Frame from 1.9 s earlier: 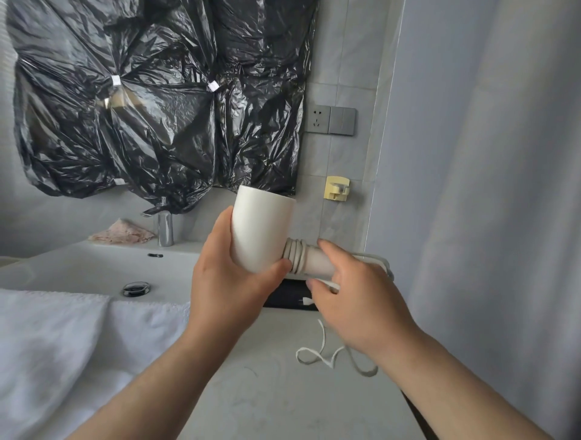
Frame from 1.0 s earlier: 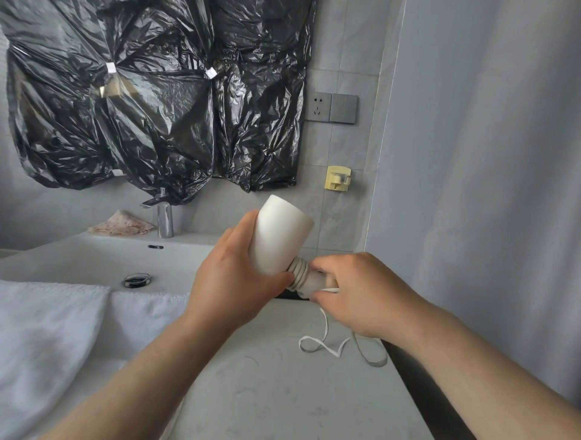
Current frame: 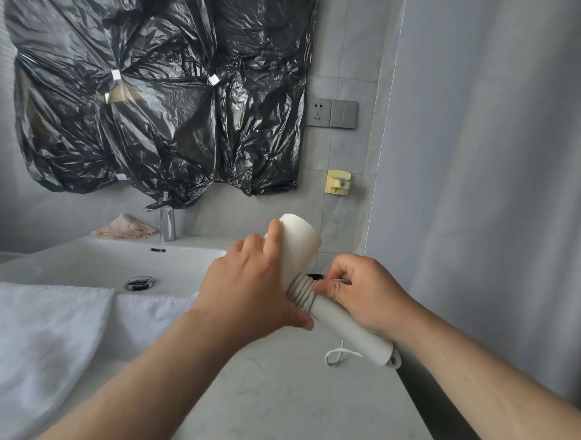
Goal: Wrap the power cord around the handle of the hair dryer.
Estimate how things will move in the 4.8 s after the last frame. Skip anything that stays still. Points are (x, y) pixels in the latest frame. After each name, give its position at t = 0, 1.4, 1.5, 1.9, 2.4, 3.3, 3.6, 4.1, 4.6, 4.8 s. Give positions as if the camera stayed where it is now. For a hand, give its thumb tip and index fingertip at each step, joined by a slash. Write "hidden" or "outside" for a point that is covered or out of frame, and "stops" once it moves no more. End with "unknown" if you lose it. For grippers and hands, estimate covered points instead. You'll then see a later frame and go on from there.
white hair dryer with power cord: (298, 281) (300, 291) (295, 287) (298, 267) (290, 260) (290, 268) (285, 273) (297, 312) (300, 293) (295, 275)
left hand: (313, 326)/(277, 217) (295, 288)/(293, 256) (288, 281)/(289, 256) (289, 260)/(285, 248) (286, 246)/(268, 243) (302, 281)/(275, 244) (296, 286)/(269, 244) (296, 308)/(285, 270) (291, 286)/(287, 264) (286, 268)/(278, 260)
right hand: (308, 283)/(328, 288) (316, 284)/(325, 294) (317, 277)/(321, 288) (315, 287)/(319, 302) (305, 290)/(318, 314) (325, 293)/(313, 287) (321, 301)/(300, 296) (313, 311)/(321, 309) (334, 290)/(335, 286) (317, 291)/(322, 286)

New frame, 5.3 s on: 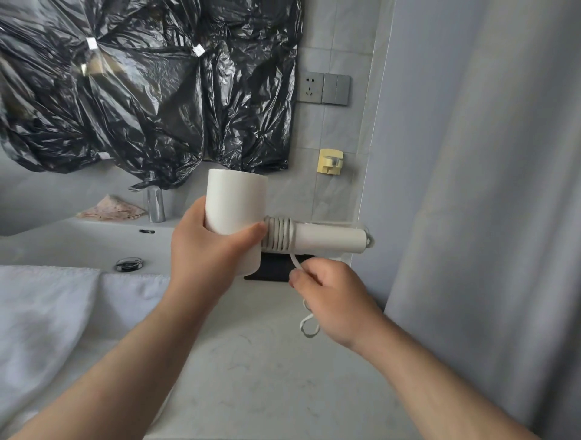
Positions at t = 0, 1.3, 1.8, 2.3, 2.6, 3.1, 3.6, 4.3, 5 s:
white hair dryer with power cord: (271, 233) (287, 259) (282, 257) (283, 256) (275, 243) (268, 243) (267, 240) (277, 268) (269, 259)
left hand: (266, 223)/(241, 210) (279, 256)/(275, 201) (266, 253)/(268, 215) (270, 249)/(269, 224) (260, 233)/(254, 224) (262, 239)/(238, 217) (275, 249)/(245, 213) (271, 269)/(255, 227) (253, 257)/(256, 211)
right hand: (291, 271)/(309, 293) (317, 269)/(319, 264) (320, 256)/(321, 257) (331, 246)/(324, 247) (305, 265)/(310, 256) (300, 271)/(318, 294) (312, 269)/(296, 235) (308, 268)/(311, 264) (310, 246)/(326, 254)

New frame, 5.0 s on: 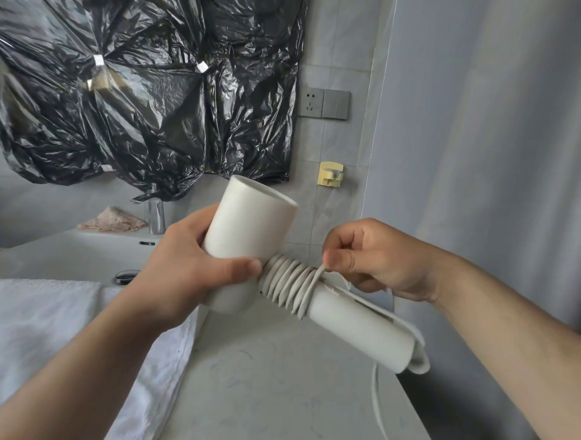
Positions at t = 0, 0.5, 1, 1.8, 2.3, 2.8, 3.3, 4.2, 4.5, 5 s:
white hair dryer with power cord: (275, 275) (281, 251) (270, 243) (286, 268) (288, 266) (276, 245) (271, 247) (282, 278) (277, 280) (273, 271)
left hand: (260, 273)/(262, 227) (266, 245)/(263, 221) (261, 233)/(243, 224) (285, 274)/(269, 216) (272, 262)/(272, 231) (260, 238)/(252, 228) (262, 242)/(238, 218) (272, 272)/(265, 234) (259, 274)/(261, 250) (252, 269)/(261, 257)
right hand: (316, 263)/(332, 270) (324, 263)/(337, 255) (302, 268)/(297, 285) (318, 274)/(320, 260) (346, 256)/(336, 261) (324, 260)/(323, 265) (317, 266)/(328, 286) (318, 286)/(341, 269) (323, 260)/(337, 263) (331, 253)/(334, 247)

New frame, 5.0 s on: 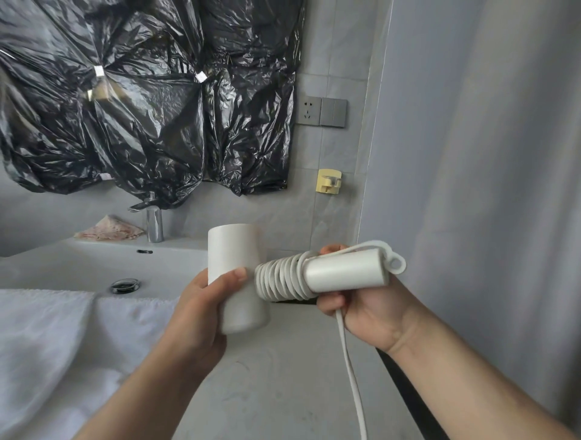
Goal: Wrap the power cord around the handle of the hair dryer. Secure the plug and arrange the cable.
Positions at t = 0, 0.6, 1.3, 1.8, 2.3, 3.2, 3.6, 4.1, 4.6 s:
white hair dryer with power cord: (267, 280) (260, 296) (259, 289) (250, 290) (256, 299) (279, 362) (273, 349) (290, 378) (308, 373)
left hand: (245, 279)/(256, 266) (246, 301)/(243, 288) (257, 297)/(225, 263) (246, 295)/(224, 275) (251, 302)/(232, 286) (269, 360)/(266, 320) (261, 354)/(256, 311) (284, 398)/(276, 383) (309, 393)/(301, 397)
right hand: (324, 262)/(328, 256) (297, 276)/(281, 282) (315, 318)/(307, 322) (351, 330)/(313, 318) (334, 274)/(313, 301) (321, 298)/(336, 332) (328, 317)/(332, 336) (319, 334)/(329, 345) (306, 337)/(329, 344)

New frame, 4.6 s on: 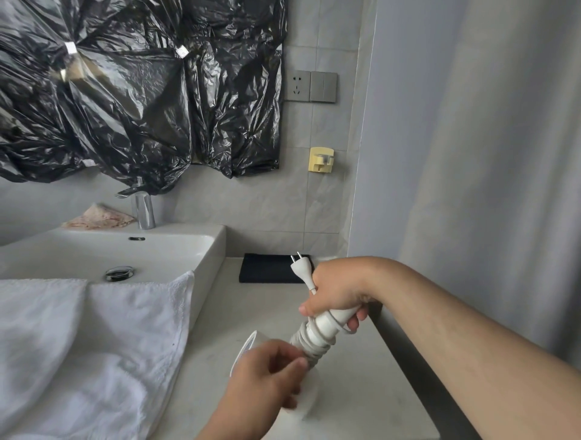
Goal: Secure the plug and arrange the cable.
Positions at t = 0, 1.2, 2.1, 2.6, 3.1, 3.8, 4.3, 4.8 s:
white hair dryer with power cord: (307, 346) (263, 350) (265, 350) (262, 349) (262, 351) (266, 347) (269, 349) (277, 345)
left hand: (308, 363)/(301, 368) (260, 329)/(256, 329) (255, 321)/(252, 334) (254, 338)/(251, 324) (251, 348)/(251, 341) (246, 352)/(249, 345) (231, 355)/(239, 346) (229, 366)/(229, 365)
right hand: (303, 311)/(326, 317) (257, 273)/(258, 276) (279, 324)/(271, 320) (269, 331)/(261, 321) (263, 336)/(270, 335) (248, 317)/(279, 283) (258, 321)/(261, 311) (261, 311)/(273, 305)

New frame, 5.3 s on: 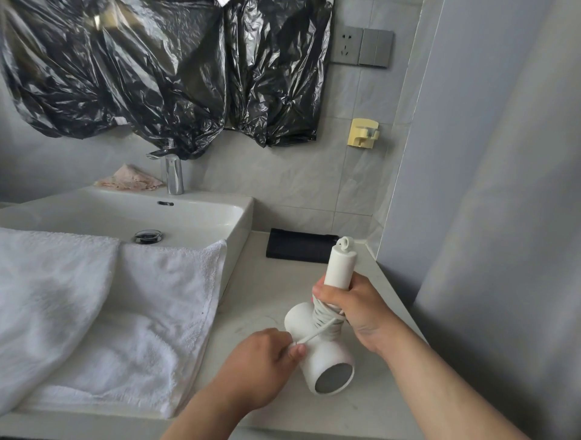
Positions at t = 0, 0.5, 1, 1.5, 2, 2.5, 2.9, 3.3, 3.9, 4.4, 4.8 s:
white hair dryer with power cord: (325, 327) (335, 326) (340, 330) (349, 332) (357, 332) (359, 331) (371, 329) (361, 349) (334, 381) (300, 315) (297, 266)
left hand: (304, 344)/(277, 362) (304, 351)/(291, 356) (306, 347)/(290, 365) (309, 348)/(290, 367) (310, 332)/(287, 358) (303, 332)/(281, 356) (301, 324)/(284, 318) (312, 343)/(337, 364) (293, 373)/(303, 367) (256, 297)/(283, 304) (270, 251)/(286, 257)
right hand: (312, 292)/(316, 292) (329, 299)/(334, 298) (340, 298)/(344, 297) (356, 312)/(352, 303) (370, 304)/(369, 303) (377, 313)/(381, 306) (396, 309)/(400, 304) (402, 332)/(401, 320) (426, 370)/(404, 365) (365, 296)/(348, 306) (350, 249)/(338, 258)

